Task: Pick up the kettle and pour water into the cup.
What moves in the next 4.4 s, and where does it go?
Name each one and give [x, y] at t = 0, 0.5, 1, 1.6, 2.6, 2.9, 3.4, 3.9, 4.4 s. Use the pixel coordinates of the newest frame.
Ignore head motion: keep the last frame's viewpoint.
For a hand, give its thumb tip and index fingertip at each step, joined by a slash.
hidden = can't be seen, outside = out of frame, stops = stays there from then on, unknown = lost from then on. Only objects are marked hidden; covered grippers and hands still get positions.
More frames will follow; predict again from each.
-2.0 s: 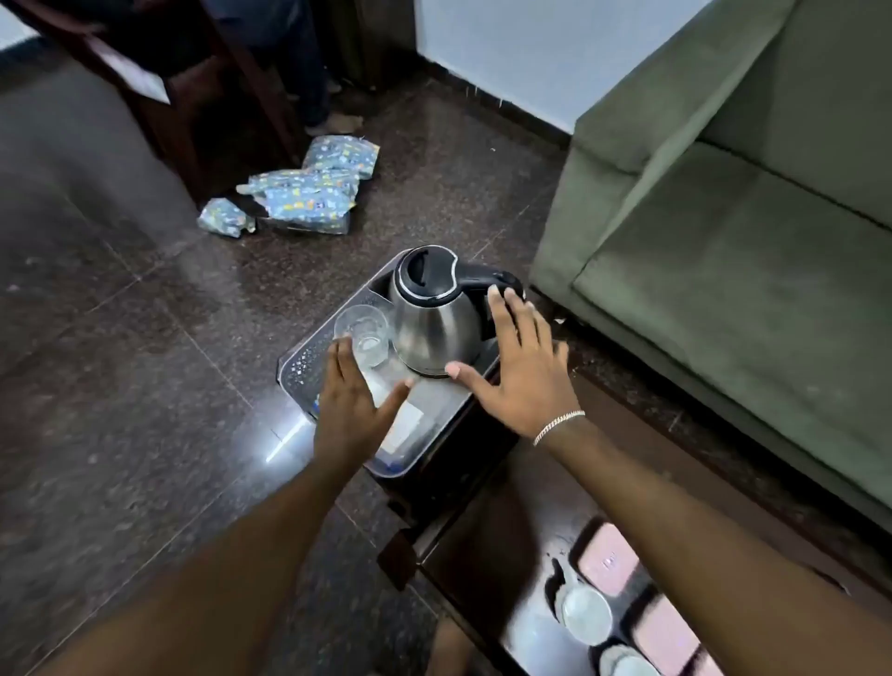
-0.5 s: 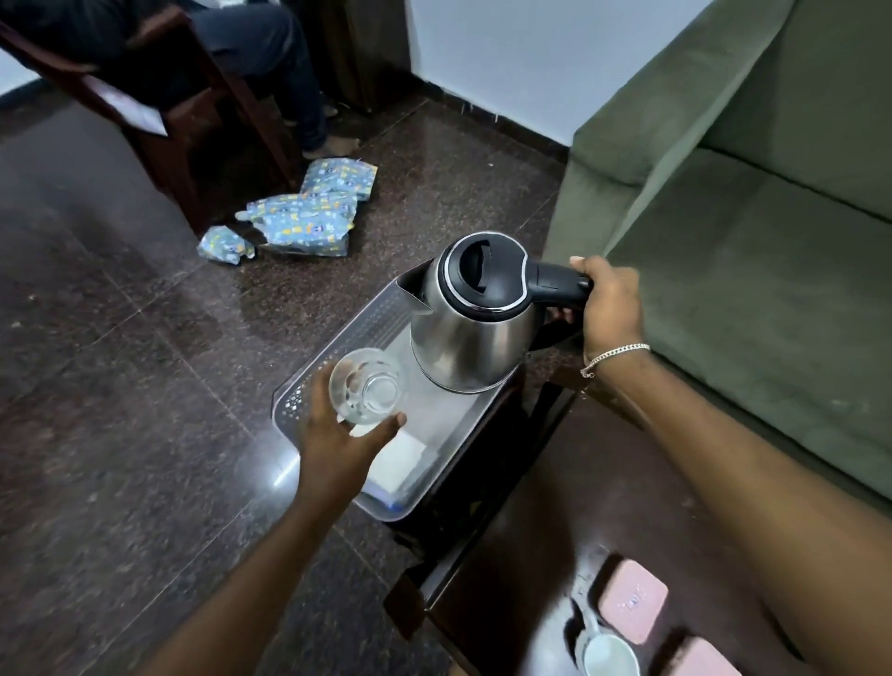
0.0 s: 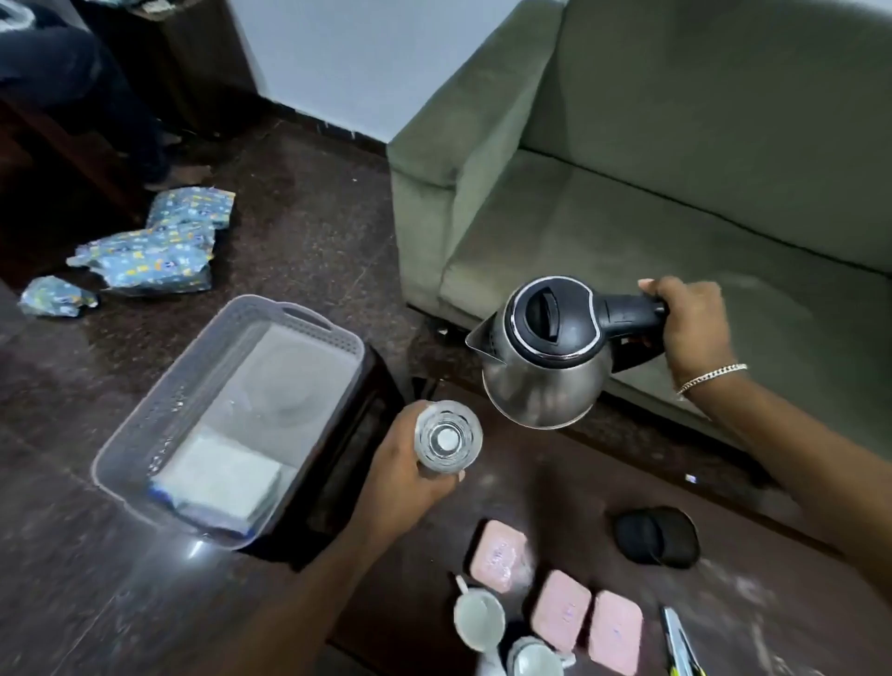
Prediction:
steel electric kettle: [549, 351] [660, 429] [669, 450] [666, 460] [663, 461] [665, 461] [669, 459] [674, 455] [605, 416]
clear drinking glass: [447, 436] [552, 471] [549, 479] stops
left hand: [460, 478]/[441, 411] [552, 509]/[549, 451] [556, 518]/[544, 461] [550, 522]/[537, 464] [553, 517]/[535, 462] [553, 516]/[535, 462] [552, 515]/[537, 463] [549, 515]/[525, 450] [470, 471]/[440, 414]
right hand: [642, 280]/[639, 313] [712, 360]/[751, 401] [693, 383]/[721, 419] [679, 395]/[712, 430] [675, 397]/[710, 434] [673, 396]/[708, 432] [679, 396]/[714, 431] [700, 385]/[734, 425] [673, 327]/[698, 379]

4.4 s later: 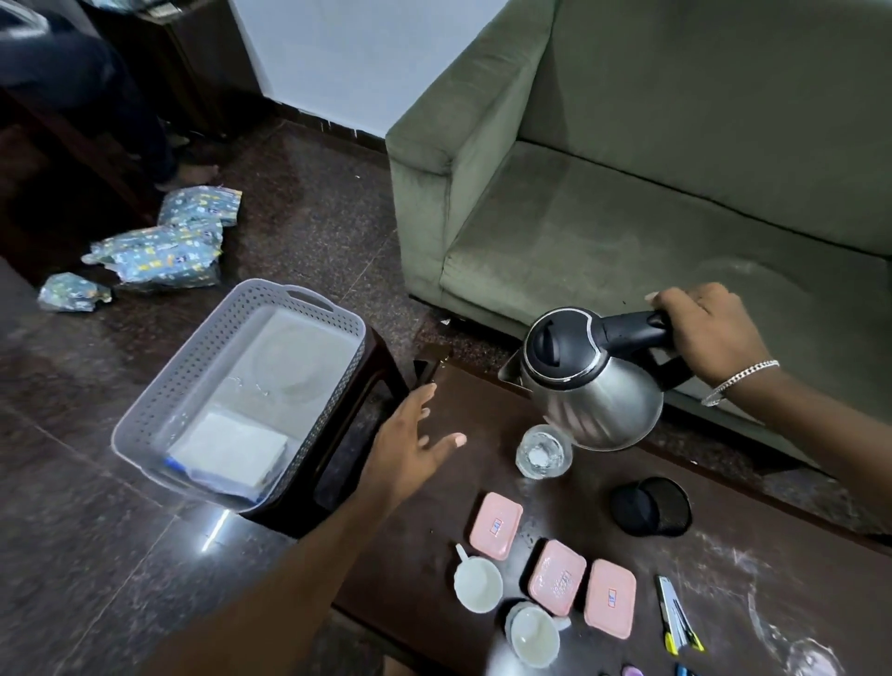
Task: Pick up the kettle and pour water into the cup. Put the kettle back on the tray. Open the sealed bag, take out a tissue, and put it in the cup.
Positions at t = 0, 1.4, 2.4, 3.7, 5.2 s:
steel electric kettle: [588, 376] [272, 333] stops
clear zip bag with blue seal: [229, 453] [229, 453] [225, 450] [338, 398] [702, 500]
left hand: [463, 435]/[435, 385] [257, 374]/[221, 339] [209, 448]/[183, 413] [348, 388]/[338, 392] [667, 463]/[691, 475]
right hand: [651, 289]/[675, 339] [316, 275]/[313, 298] [207, 388]/[221, 383] [339, 415]/[337, 400] [674, 497]/[687, 479]

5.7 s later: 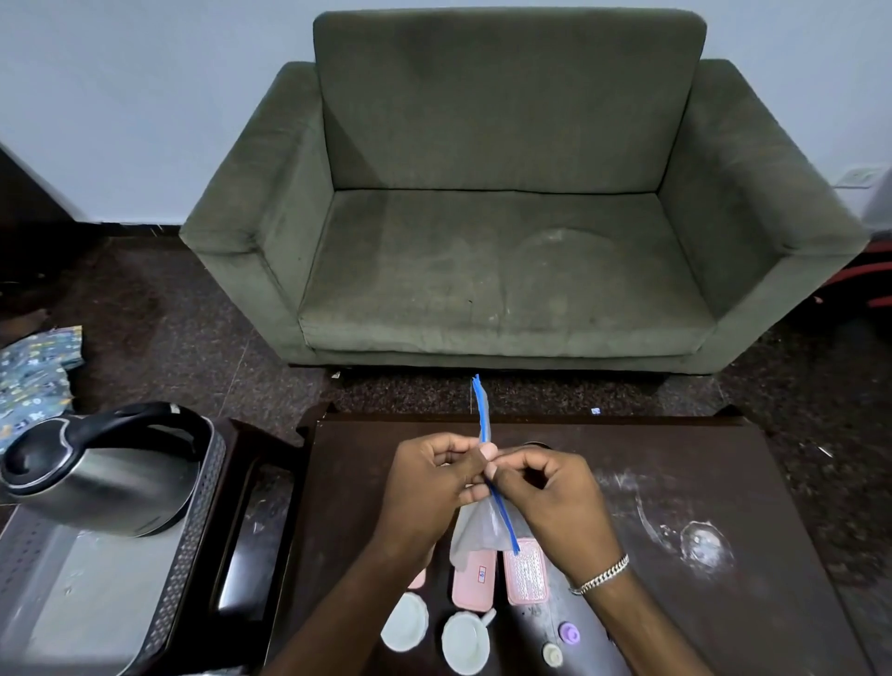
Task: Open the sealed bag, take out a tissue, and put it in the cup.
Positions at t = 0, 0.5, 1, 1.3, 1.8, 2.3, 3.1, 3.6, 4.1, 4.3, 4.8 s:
clear zip bag with blue seal: [488, 488] [487, 462] [487, 448] [492, 451] [528, 478] [487, 431] [491, 471] [467, 474] [477, 481] [466, 486] [462, 492]
white tissue: hidden hidden hidden hidden hidden hidden hidden [522, 439] [573, 453] [594, 409] [554, 461]
left hand: [490, 446]/[491, 449] [483, 452]/[466, 428] [458, 442]/[469, 438] [439, 458]/[456, 447] [498, 480]/[527, 427] [492, 492]/[519, 418] [454, 465]/[465, 412] [437, 466]/[449, 426] [439, 475]/[454, 441] [426, 478]/[438, 444] [421, 487]/[433, 451]
right hand: [494, 469]/[486, 472] [487, 472]/[485, 471] [500, 444]/[497, 457] [544, 446]/[550, 440] [534, 454]/[518, 468] [491, 448]/[484, 460] [481, 462]/[461, 461] [523, 415]/[527, 382] [603, 441]/[596, 434] [618, 413]/[604, 401] [588, 458]/[564, 453]

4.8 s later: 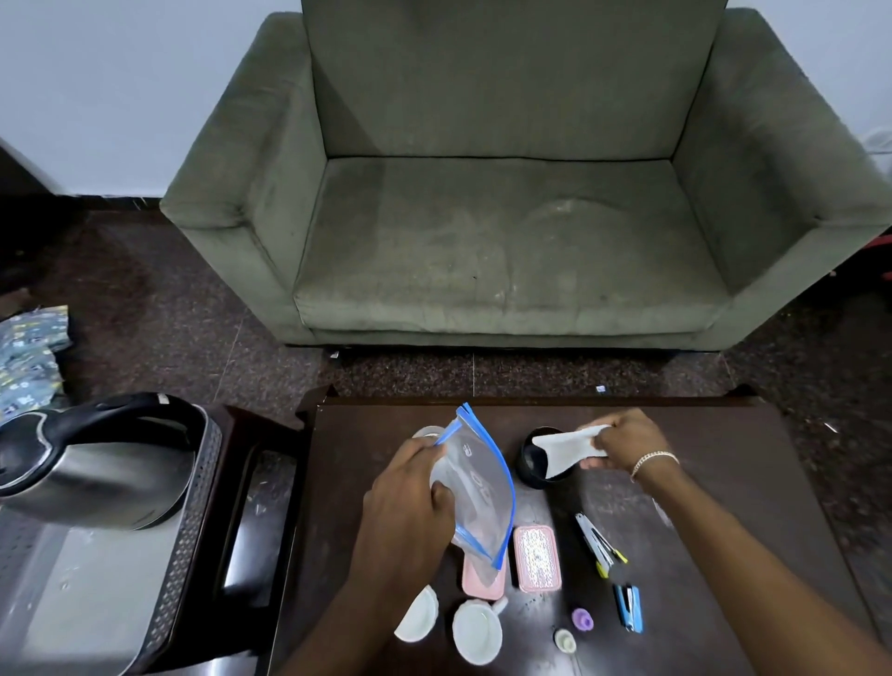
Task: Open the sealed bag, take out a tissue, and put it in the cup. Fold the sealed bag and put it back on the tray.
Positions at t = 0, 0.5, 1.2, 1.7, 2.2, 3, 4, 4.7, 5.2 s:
clear zip bag with blue seal: [477, 488] [475, 485] [467, 435] [470, 463] [488, 421] [478, 418] [171, 522] [65, 615] [74, 592]
left hand: [434, 484]/[445, 445] [438, 481]/[442, 448] [387, 443]/[342, 378] [419, 470]/[415, 448] [446, 444]/[373, 334] [423, 423]/[406, 391] [96, 508]/[82, 516] [38, 642]/[51, 567] [79, 643]/[92, 595]
right hand: [604, 445]/[580, 440] [556, 450]/[576, 416] [515, 475]/[526, 469] [584, 407]/[600, 403] [536, 409]/[611, 298] [531, 400]/[527, 351] [244, 463]/[228, 463] [111, 612]/[107, 602] [90, 603]/[94, 585]

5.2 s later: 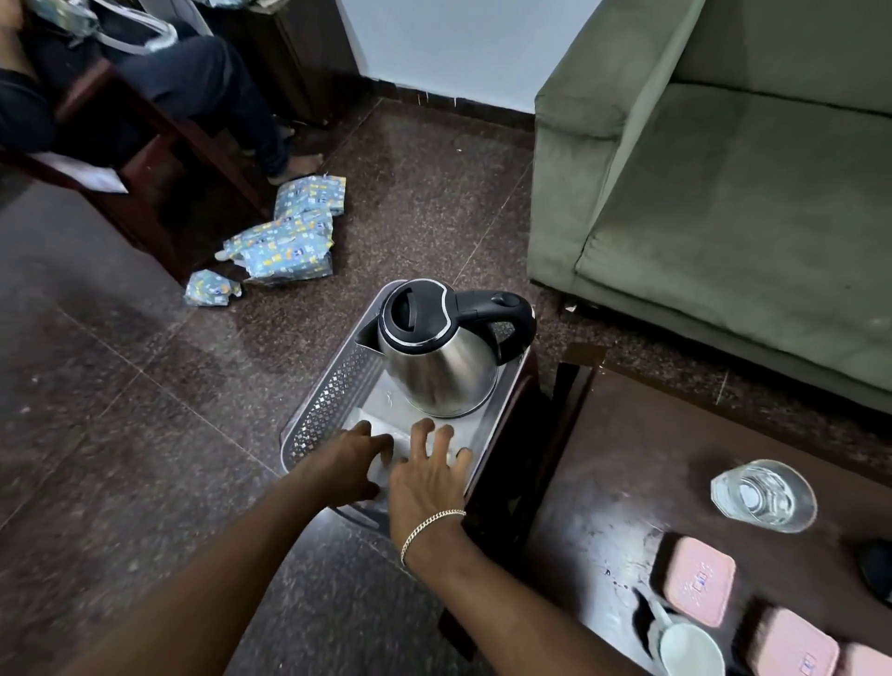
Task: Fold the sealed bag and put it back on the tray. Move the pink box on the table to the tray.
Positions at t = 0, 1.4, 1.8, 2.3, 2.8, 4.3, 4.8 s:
clear zip bag with blue seal: [386, 449] [397, 487] stops
small pink box: [698, 580] [710, 577] [700, 572] [701, 569] [660, 529] [405, 434] [393, 429]
small pink box: [793, 645] [793, 658] [788, 655] [787, 637] [746, 580] [434, 448] [450, 449]
left hand: [376, 491]/[387, 454] [741, 626]/[748, 569] [730, 620]/[740, 571] [730, 620]/[740, 573] [684, 591]/[709, 519] [410, 473]/[407, 423] [384, 508]/[385, 492]
right hand: [407, 470]/[405, 453] outside/[802, 623] outside/[793, 637] outside/[791, 604] [729, 645]/[746, 541] [437, 474]/[449, 424] [507, 527]/[542, 485]

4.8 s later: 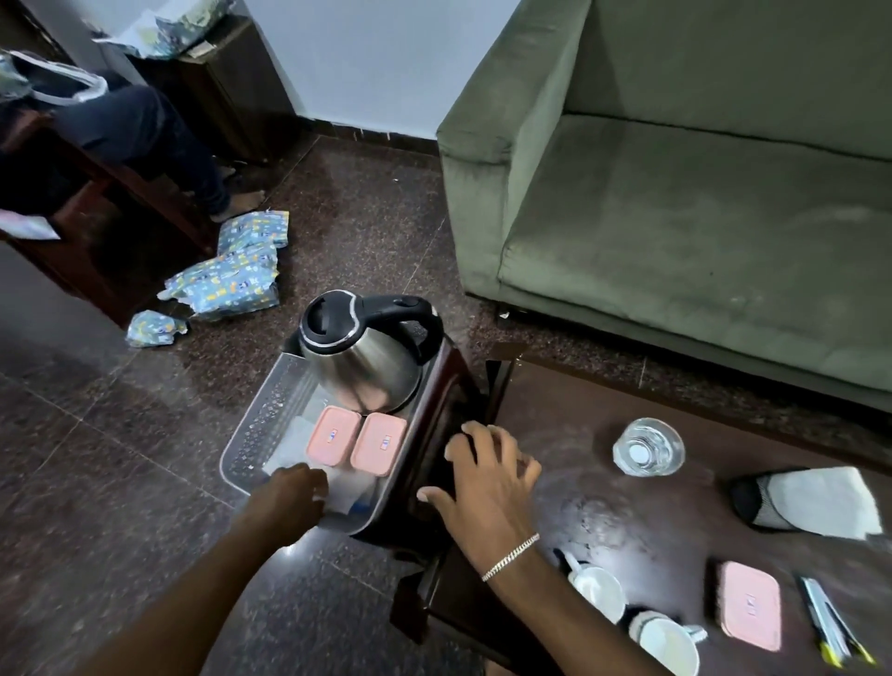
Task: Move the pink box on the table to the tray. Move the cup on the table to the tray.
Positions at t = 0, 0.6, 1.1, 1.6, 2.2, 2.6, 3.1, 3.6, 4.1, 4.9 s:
small pink box: [748, 605] [738, 598] [721, 600] [715, 599] [617, 524] [362, 449] [301, 428] stops
yellow and white stapler: [832, 622] [832, 622] [832, 622] [822, 606] [756, 594] [523, 486] [359, 452] [371, 401] stops
left hand: [322, 503]/[324, 490] [603, 552]/[588, 527] [763, 654]/[760, 579] [743, 638]/[765, 558] [649, 573]/[661, 478] [354, 500]/[380, 405] [266, 445]/[304, 388] [269, 437]/[311, 381] stops
right hand: [422, 495]/[449, 455] [768, 631]/[782, 602] [783, 653]/[770, 572] [829, 626]/[837, 604] [739, 603]/[759, 606] [509, 489]/[518, 475] [367, 433]/[379, 407] [373, 428]/[375, 412] [346, 436]/[348, 407] [321, 428]/[310, 417]

